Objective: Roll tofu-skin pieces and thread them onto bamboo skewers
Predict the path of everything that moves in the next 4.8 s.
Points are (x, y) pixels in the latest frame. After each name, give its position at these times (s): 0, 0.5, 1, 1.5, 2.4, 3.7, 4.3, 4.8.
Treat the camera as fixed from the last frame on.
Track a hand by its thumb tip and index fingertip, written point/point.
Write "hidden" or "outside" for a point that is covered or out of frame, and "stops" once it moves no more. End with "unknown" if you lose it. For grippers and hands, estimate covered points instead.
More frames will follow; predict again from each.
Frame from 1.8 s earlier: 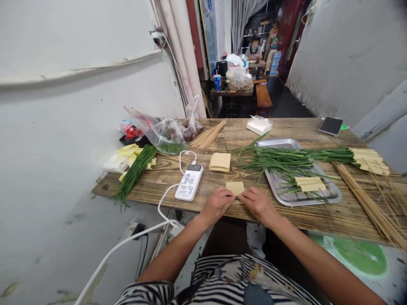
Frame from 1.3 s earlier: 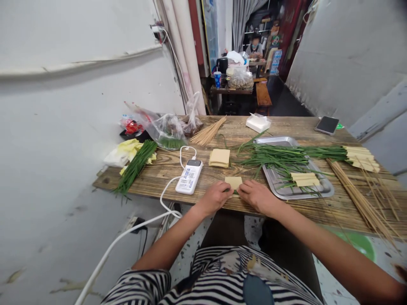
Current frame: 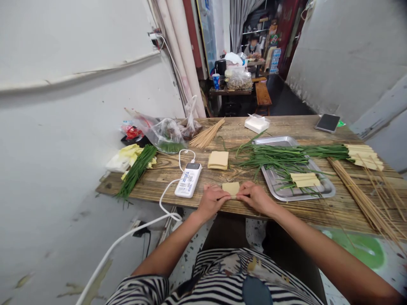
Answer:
right hand: (236, 196)/(235, 199) (237, 196)/(236, 199) (236, 197)/(237, 200) (238, 204)/(234, 201) (233, 199)/(239, 203) stops

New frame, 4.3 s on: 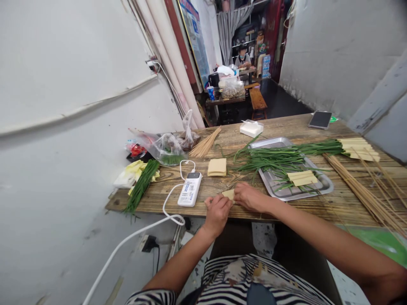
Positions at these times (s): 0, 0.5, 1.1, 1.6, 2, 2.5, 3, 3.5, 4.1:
left hand: (231, 204)/(233, 204) (232, 201)/(233, 206) (232, 204)/(234, 203) (232, 201)/(234, 203) (232, 202)/(233, 201) (230, 198)/(231, 203) (231, 201)/(233, 198) (228, 196)/(231, 198) (229, 195)/(232, 193)
right hand: (233, 202)/(240, 205) (234, 203)/(235, 205) (233, 201)/(239, 205) (234, 201)/(237, 203) (233, 200)/(239, 203) (235, 201)/(236, 201) (233, 197)/(238, 200) (236, 196)/(234, 197) (235, 192)/(234, 193)

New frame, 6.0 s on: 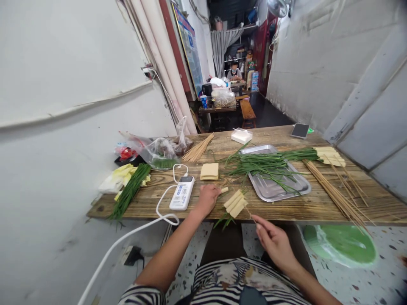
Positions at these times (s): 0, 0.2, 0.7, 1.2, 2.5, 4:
skewer of tofu-skin chive rolls: (235, 203) (234, 208) (229, 208) (228, 206) (226, 205) (224, 197)
left hand: (220, 191)/(222, 194) (221, 191)/(223, 192) (220, 192)/(222, 191) (221, 191)/(223, 192) (222, 191)/(224, 194) (225, 201)/(222, 189)
right hand: (259, 225)/(252, 216) (253, 229)/(248, 221) (248, 225)/(242, 218) (247, 223)/(240, 217) (245, 220)/(236, 215) (243, 211)/(239, 206)

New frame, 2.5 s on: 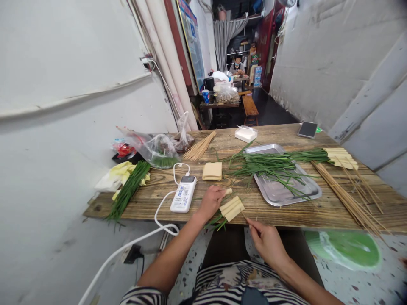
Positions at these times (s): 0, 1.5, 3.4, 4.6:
skewer of tofu-skin chive rolls: (231, 208) (228, 200) stops
bamboo skewer: hidden hidden (297, 232) (253, 229)
left hand: (226, 193)/(228, 196) (230, 204)/(226, 191) (228, 207)/(224, 196) (225, 210)/(222, 197)
right hand: (251, 226)/(242, 219) (249, 215)/(243, 209) (309, 269)/(294, 243) (277, 266)/(261, 251)

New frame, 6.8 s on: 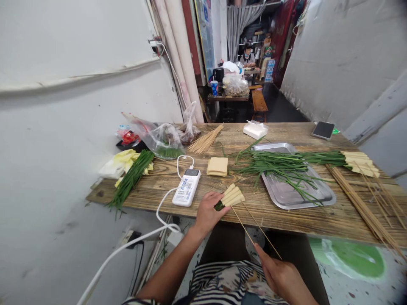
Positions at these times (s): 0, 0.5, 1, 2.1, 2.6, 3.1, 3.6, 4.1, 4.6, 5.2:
bamboo skewer: (261, 230) (259, 229) (260, 230) (260, 227) (259, 227) (258, 224) (257, 223) (254, 220) (252, 217) hidden
left hand: (229, 206)/(228, 196) (227, 206)/(229, 195) (227, 206)/(229, 197) (227, 205)/(229, 197) (227, 205)/(228, 197) (227, 205)/(229, 197) (227, 205)/(229, 197) (227, 205)/(229, 197) (223, 206)/(220, 189) (232, 213)/(231, 194)
right hand: (267, 264)/(253, 244) (267, 264)/(252, 243) (267, 264)/(252, 243) (266, 264)/(248, 237) (265, 262)/(246, 233) (260, 254)/(244, 230) (260, 251)/(244, 229) (253, 240)/(240, 221) (246, 228)/(239, 214) (254, 228)/(251, 218)

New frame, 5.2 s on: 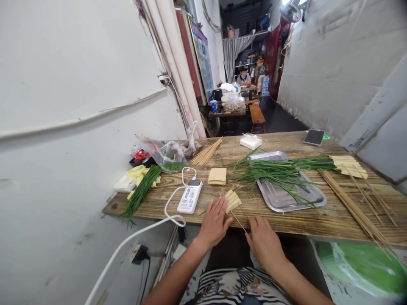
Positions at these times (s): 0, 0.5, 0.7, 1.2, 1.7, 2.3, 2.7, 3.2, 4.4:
tofu-skin piece: (228, 195) (226, 195) (228, 198) (354, 147) (344, 155) (339, 155) stops
skewer of tofu-skin chive rolls: (231, 201) (230, 201) (231, 204) (359, 160) (349, 164) stops
tofu-skin piece: hidden hidden hidden hidden hidden (216, 174) (216, 174) (214, 173) (234, 200)
left hand: (230, 218)/(229, 200) (214, 213)/(209, 199) (206, 214)/(203, 201) unknown
right hand: (251, 231)/(248, 222) (255, 230)/(252, 236) (261, 235)/(259, 242) (380, 197)/(373, 201) (367, 181)/(369, 185) (322, 198)/(324, 204) (229, 182)/(226, 181) (220, 176)/(221, 180) (243, 212)/(236, 208)

